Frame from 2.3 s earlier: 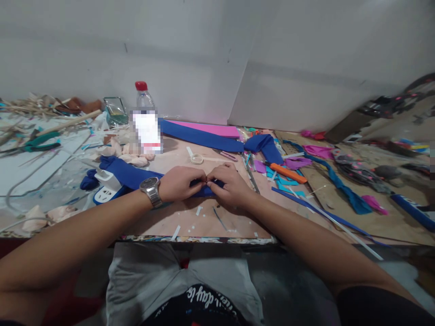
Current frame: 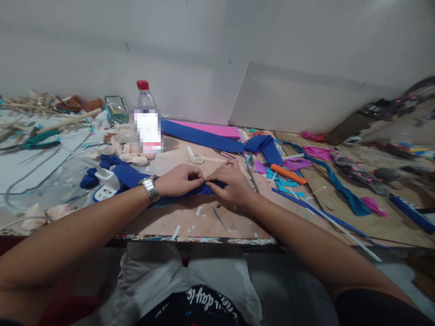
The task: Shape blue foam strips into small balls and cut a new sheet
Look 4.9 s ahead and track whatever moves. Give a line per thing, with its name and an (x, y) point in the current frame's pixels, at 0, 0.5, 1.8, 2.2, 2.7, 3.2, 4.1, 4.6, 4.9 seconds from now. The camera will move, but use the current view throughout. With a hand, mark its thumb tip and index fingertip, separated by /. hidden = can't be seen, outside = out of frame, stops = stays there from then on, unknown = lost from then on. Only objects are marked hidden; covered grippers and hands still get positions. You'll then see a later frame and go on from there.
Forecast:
long blue foam strip: (196, 192) (144, 174) (143, 174) (140, 175) (137, 175) (197, 193) (140, 177) (141, 174) (142, 174)

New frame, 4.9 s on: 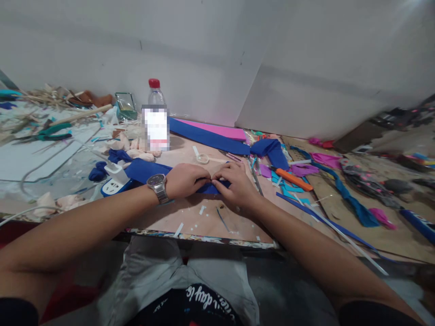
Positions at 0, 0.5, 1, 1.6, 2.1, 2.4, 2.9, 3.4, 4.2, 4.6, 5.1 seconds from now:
long blue foam strip: (148, 170) (149, 171) (148, 171) (148, 170) (148, 170) (147, 170) (146, 172) (145, 172) (194, 195) (181, 201) (180, 199)
left hand: (209, 180)/(207, 183) (207, 182)/(209, 184) (207, 182)/(208, 184) (205, 186)/(203, 185) (208, 185)/(207, 184) (206, 187)/(205, 185) (209, 186)/(208, 187) (206, 183)/(205, 186) (204, 182)/(203, 186) (202, 186)/(200, 192) (209, 181)/(202, 190)

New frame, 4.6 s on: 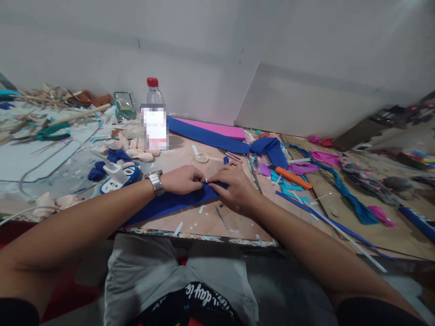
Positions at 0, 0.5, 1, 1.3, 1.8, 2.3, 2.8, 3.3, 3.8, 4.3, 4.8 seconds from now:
long blue foam strip: (180, 200) (179, 199) (180, 198) (179, 197) (200, 190) (200, 191) (199, 193) (198, 193) (199, 192) (199, 192) (192, 196)
left hand: (202, 185)/(200, 191) (208, 180)/(201, 189) (210, 183)/(200, 189) (209, 181)/(202, 187) (209, 182)/(207, 185) (210, 184)/(207, 186) (210, 187)/(204, 188) (209, 185)/(202, 190) stops

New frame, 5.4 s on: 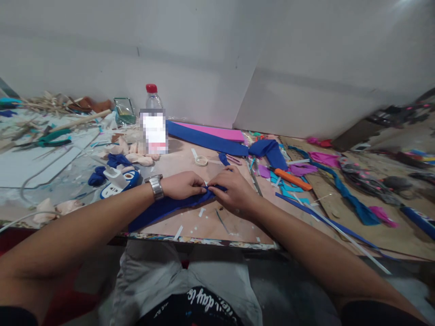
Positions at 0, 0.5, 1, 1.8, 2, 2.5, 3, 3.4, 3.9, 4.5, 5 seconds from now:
long blue foam strip: (192, 199) (192, 199) (191, 199) (193, 197) (195, 196) (208, 190) (208, 188) (209, 192) (209, 192) (208, 190) (205, 195)
left hand: (207, 191)/(197, 196) (202, 197)/(206, 200) (208, 195)/(207, 200) (214, 187)/(205, 195) (209, 188)/(202, 195) (207, 184)/(205, 189) (206, 182)/(203, 186) (208, 188)/(207, 189) (210, 190)/(207, 191) (208, 195)/(204, 192) (210, 186)/(204, 193)

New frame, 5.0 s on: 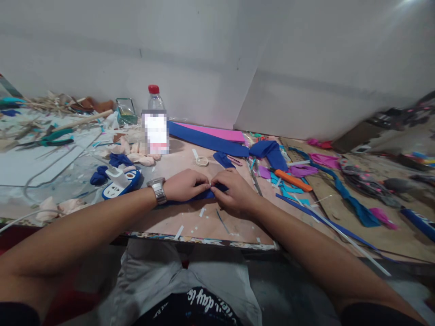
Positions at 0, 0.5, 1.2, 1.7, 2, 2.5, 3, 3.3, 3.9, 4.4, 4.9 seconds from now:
long blue foam strip: (205, 196) (203, 196) (202, 196) (203, 196) (203, 196) (204, 193) (204, 192) (207, 192) (211, 190) stops
left hand: (211, 186)/(205, 193) (210, 186)/(204, 195) (214, 192)/(211, 201) (214, 192)/(209, 202) (216, 191)/(210, 201) (212, 187)/(207, 195) (210, 186)/(207, 192) (209, 186)/(206, 192) (207, 187)/(208, 189) (209, 183)/(206, 187) (208, 183)/(204, 188)

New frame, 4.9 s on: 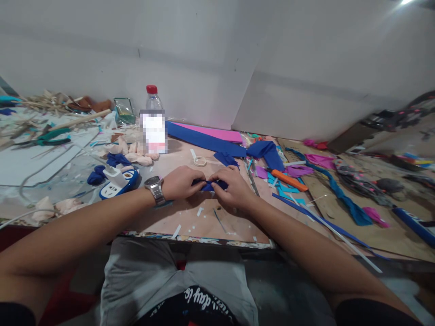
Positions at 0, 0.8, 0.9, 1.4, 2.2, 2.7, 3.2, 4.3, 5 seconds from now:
left hand: (205, 183)/(202, 187) (207, 186)/(203, 192) (208, 191)/(203, 193) (200, 195)/(200, 194) (203, 189)/(208, 198) (208, 185)/(201, 193) (206, 185)/(202, 190) (206, 192)/(202, 190) (206, 186)/(204, 192)

